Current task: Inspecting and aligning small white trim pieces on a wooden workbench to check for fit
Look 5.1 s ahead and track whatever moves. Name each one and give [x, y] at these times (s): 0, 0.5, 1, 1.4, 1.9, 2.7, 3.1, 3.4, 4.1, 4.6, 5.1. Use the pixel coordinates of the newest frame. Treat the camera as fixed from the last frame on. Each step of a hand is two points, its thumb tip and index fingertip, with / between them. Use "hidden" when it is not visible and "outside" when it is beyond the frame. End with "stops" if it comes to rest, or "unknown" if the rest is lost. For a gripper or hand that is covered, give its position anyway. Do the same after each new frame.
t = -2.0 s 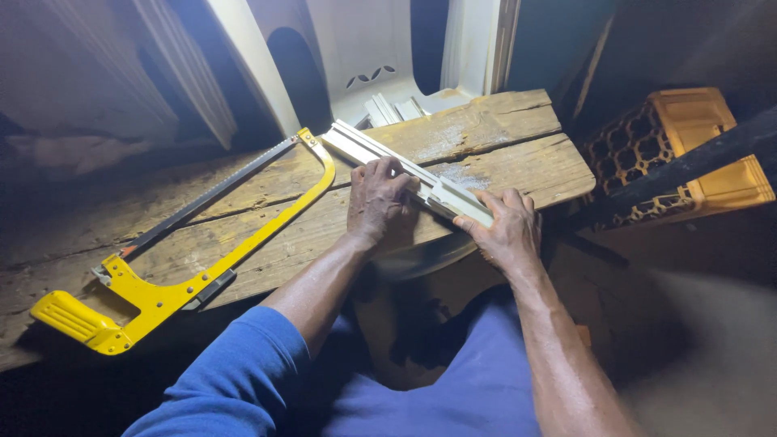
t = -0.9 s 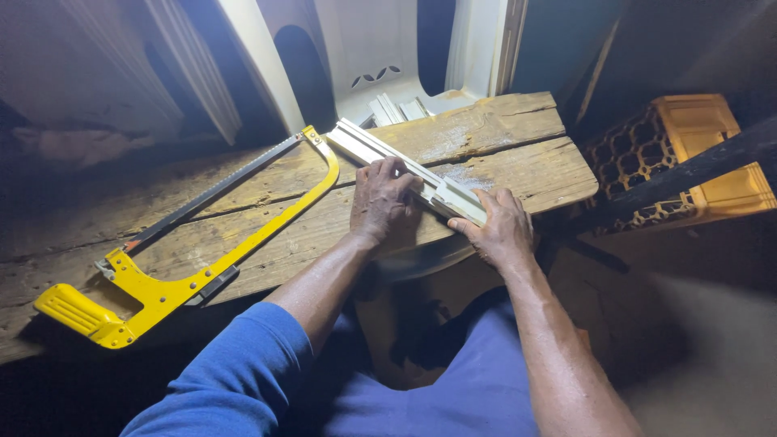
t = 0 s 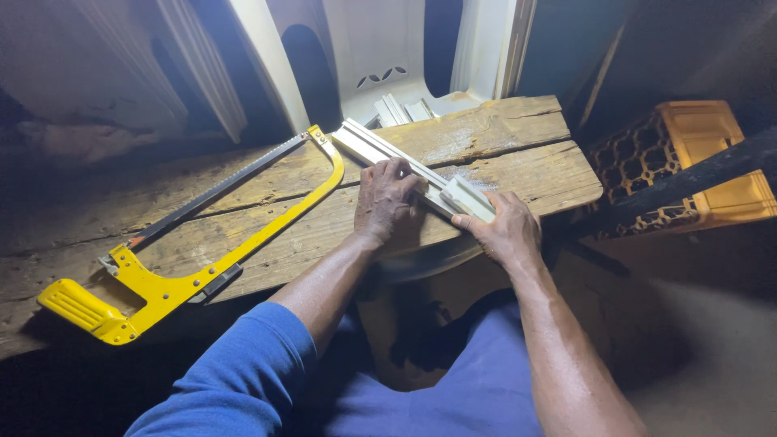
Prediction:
short white trim piece: [469, 200] [466, 203] [466, 204] [466, 206] [473, 205] [468, 207] [467, 204] [452, 197] [426, 179] [429, 181] [455, 199]
left hand: [415, 200]/[419, 191] [418, 200]/[420, 190] [414, 198]/[421, 189] [414, 200]/[419, 188] [414, 202]/[417, 189] [413, 200]/[418, 191] [407, 193]/[414, 181] [397, 190]/[403, 151] [387, 186]/[385, 135] [388, 186]/[386, 134] [389, 184]/[390, 140]
right hand: [455, 218]/[479, 194] [455, 223]/[476, 192] [453, 223]/[475, 193] [454, 232]/[481, 191] [471, 226]/[494, 203] [467, 229]/[483, 204] [467, 227]/[483, 200] [452, 220]/[469, 193] [428, 204]/[446, 180] [431, 206]/[445, 180] [462, 222]/[474, 195]

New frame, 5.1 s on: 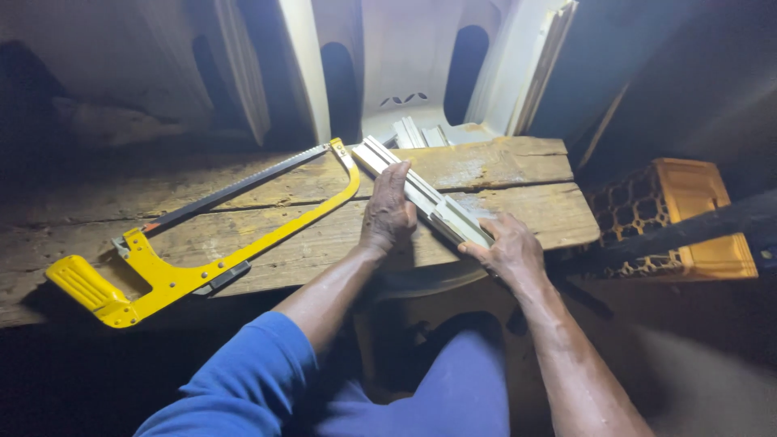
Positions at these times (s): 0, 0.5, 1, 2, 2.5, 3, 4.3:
long white grooved trim piece: [419, 193] [404, 185] [387, 170] [435, 205] [437, 207] [431, 207] [424, 204]
short white trim piece: [461, 225] [426, 197] [393, 157] hidden hidden [471, 234] [462, 228]
left hand: [401, 203]/[409, 162] [398, 237]/[398, 235] [395, 240]/[392, 237] [408, 241]/[402, 230] [406, 238]/[402, 230] [406, 238]/[408, 224] [406, 242]/[410, 218]
right hand: [465, 248]/[479, 224] [433, 222]/[439, 201] [375, 175]/[387, 163] [392, 196]/[405, 172] [396, 200]/[410, 180] [475, 260]/[489, 233] [465, 250]/[480, 226]

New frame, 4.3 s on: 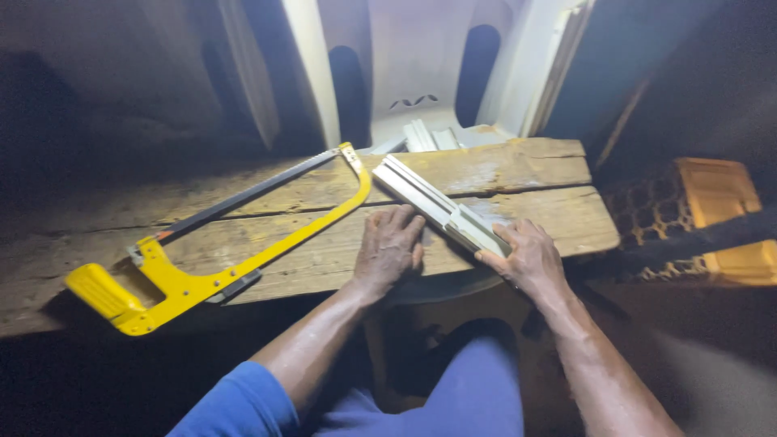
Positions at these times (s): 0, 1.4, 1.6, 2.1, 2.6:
long white grooved trim piece: [437, 209] [440, 208] [443, 212] [456, 222] [456, 221]
short white trim piece: [476, 233] [465, 221] [477, 229] [539, 234] [521, 208]
left hand: [418, 248]/[422, 224] [445, 231]/[446, 189] [452, 247]/[444, 193] [450, 237]/[443, 197] [451, 230]/[444, 192]
right hand: [479, 256]/[495, 231] [467, 243]/[481, 220] [481, 253]/[494, 226] [554, 245]/[556, 235] [541, 211]/[535, 211]

